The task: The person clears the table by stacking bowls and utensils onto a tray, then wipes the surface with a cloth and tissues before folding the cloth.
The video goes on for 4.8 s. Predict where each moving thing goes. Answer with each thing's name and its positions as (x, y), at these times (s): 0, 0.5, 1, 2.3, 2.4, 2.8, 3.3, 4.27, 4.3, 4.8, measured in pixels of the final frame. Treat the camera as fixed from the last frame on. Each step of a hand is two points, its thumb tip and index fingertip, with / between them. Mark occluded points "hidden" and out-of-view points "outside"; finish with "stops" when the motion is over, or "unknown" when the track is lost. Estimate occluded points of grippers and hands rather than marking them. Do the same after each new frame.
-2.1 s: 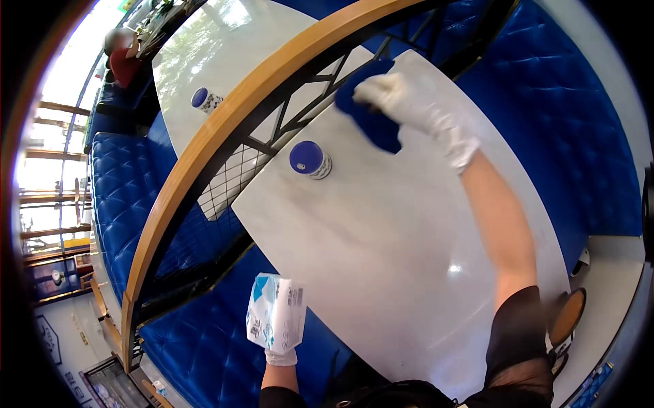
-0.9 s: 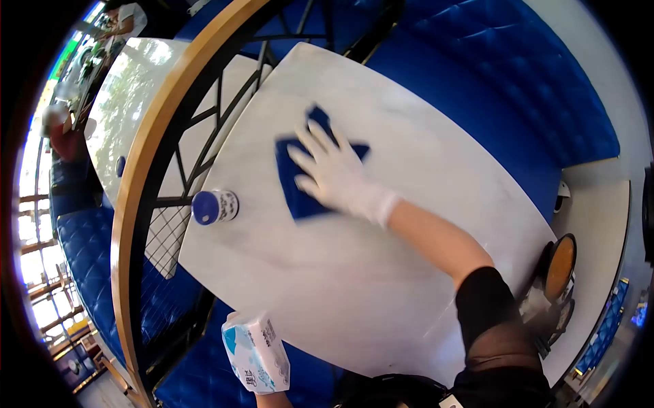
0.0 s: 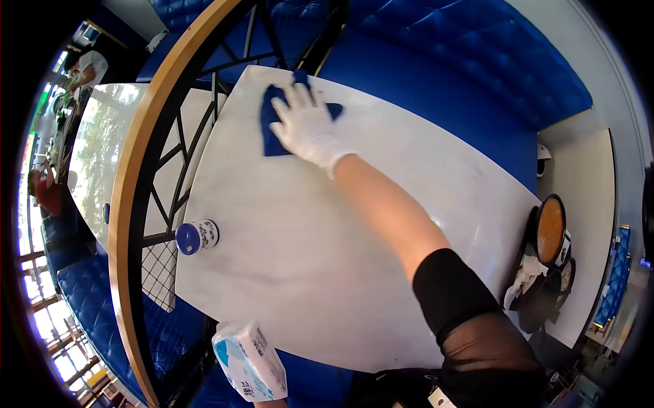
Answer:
blue cleaning cloth: (286, 117) (474, 218) (424, 207) (378, 156) (341, 195) (307, 117) (258, 231) (261, 310) (286, 321) (318, 326)
white and blue tissue pack: (250, 361) (248, 369) (250, 378) (250, 376) (251, 376) (245, 388) (244, 393) (245, 407) (244, 407) (236, 402)
left hand: (251, 345)/(233, 327) (227, 358)/(226, 337) (225, 371)/(230, 349) (223, 372)/(228, 351) (224, 373)/(227, 353) (225, 385)/(226, 368) (223, 392)/(223, 375) outside/(224, 394) outside/(223, 393) (211, 403)/(205, 383)
right hand: (279, 126)/(284, 99) (479, 222)/(482, 205) (432, 206)/(438, 178) (366, 211)/(352, 194) (342, 220)/(328, 205) (305, 106)/(297, 91) (259, 250)/(241, 247) (258, 347)/(256, 346) (285, 355)/(283, 355) (309, 354)/(301, 354)

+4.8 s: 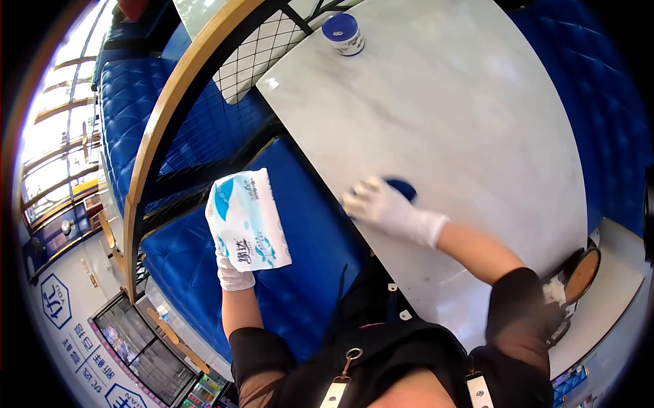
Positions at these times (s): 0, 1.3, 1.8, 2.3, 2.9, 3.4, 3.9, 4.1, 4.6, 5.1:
blue cleaning cloth: (396, 190) (433, 224) (355, 112) (334, 93) (452, 297) (429, 290) (440, 309) (457, 317) (433, 201) (565, 220)
white and blue tissue pack: (248, 220) (433, 42) stops
left hand: (216, 206)/(227, 180) (413, 231)/(416, 202) (285, 138)/(290, 107) (319, 105)/(324, 90) (448, 307)/(452, 305) (422, 290)/(422, 289) (436, 312)/(437, 312) (452, 317)/(451, 319) (434, 211)/(438, 200) (553, 213)/(561, 216)
right hand: (364, 214)/(356, 209) (452, 215)/(446, 209) (391, 86)/(392, 78) (361, 88)/(346, 80) (462, 287)/(458, 284) (442, 277)/(431, 275) (446, 297)/(444, 294) (449, 302)/(448, 299) (431, 178)/(427, 176) (574, 227)/(572, 218)

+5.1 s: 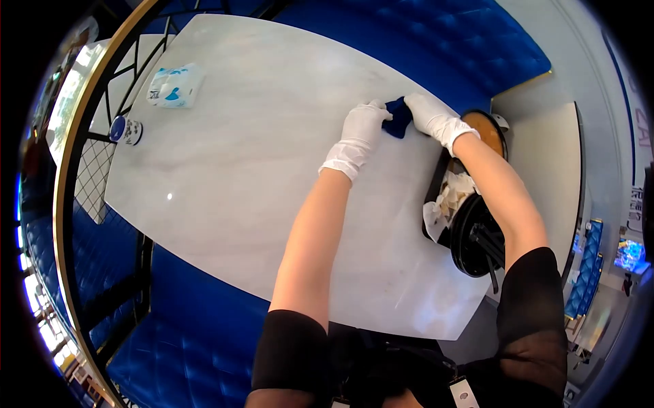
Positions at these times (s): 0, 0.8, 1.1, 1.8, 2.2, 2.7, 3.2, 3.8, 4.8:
blue cleaning cloth: (398, 116) (371, 145) (327, 192) (407, 296) (409, 311) (380, 295) (403, 273) (419, 300) (483, 301)
left hand: (374, 120)/(387, 116) (347, 140)/(358, 137) (296, 196)/(315, 193) (406, 317)/(410, 307) (393, 318)/(395, 311) (367, 317)/(371, 309) (390, 287)/(396, 279) (402, 316)/(408, 307) (451, 351)/(447, 345)
right hand: (416, 112)/(407, 109) (395, 145)/(389, 140) (360, 186)/(358, 183) (415, 279)/(409, 277) (416, 295)/(413, 292) (394, 287)/(384, 287) (415, 266)/(411, 252) (442, 283)/(429, 288) (487, 303)/(488, 297)

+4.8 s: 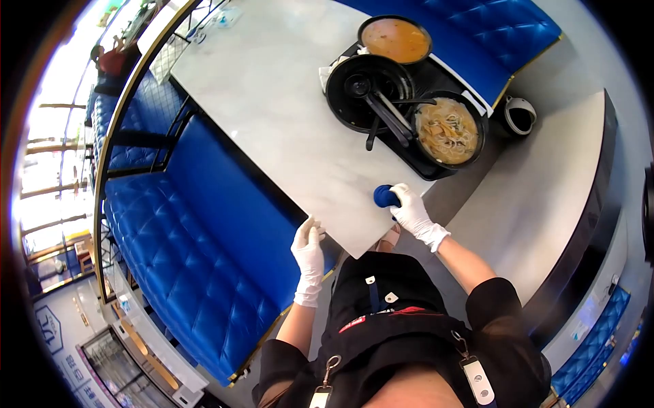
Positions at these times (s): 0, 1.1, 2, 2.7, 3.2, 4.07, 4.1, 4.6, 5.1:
blue cleaning cloth: (386, 196) (459, 145) (378, 167) (436, 179) (477, 127) (285, 155) (281, 152) (249, 120) (269, 137)
left hand: (316, 228)/(315, 218) (257, 161)/(262, 155) (282, 209)/(287, 206) (302, 204)/(308, 200) (334, 188)/(341, 181) (263, 158)/(267, 151) (260, 154)/(264, 147) (233, 122)/(235, 114) (253, 140)/(253, 141)
right hand: (394, 205)/(393, 192) (463, 158)/(464, 130) (375, 174)/(367, 157) (441, 171)/(444, 157) (489, 120)/(490, 109) (300, 144)/(292, 127) (296, 138)/(286, 124) (261, 103)/(249, 97) (282, 117)/(267, 118)

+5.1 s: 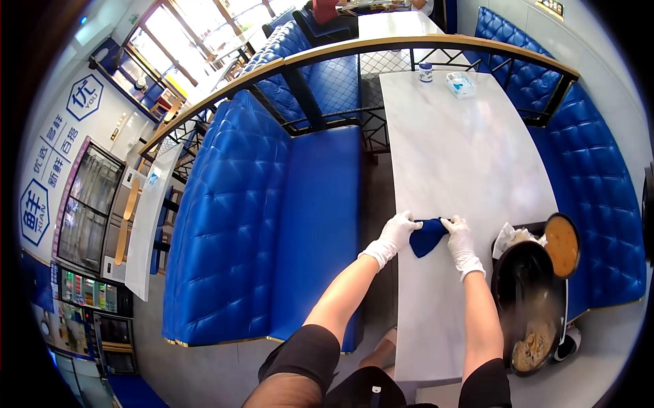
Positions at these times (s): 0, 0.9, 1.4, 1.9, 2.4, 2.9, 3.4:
blue cleaning cloth: (428, 235) (457, 349) (478, 349) (485, 342) (478, 354) stops
left hand: (418, 226)/(416, 226) (425, 378)/(430, 374) (382, 335)/(385, 328) (417, 308)/(421, 303) (471, 253)/(471, 246) (520, 222)/(514, 224) (522, 225)/(514, 227)
right hand: (453, 232)/(442, 221) (445, 356)/(448, 343) (450, 362)/(466, 348) (469, 366)/(474, 351) (518, 387)/(521, 384) (546, 355)/(545, 351) (552, 353)/(549, 354)

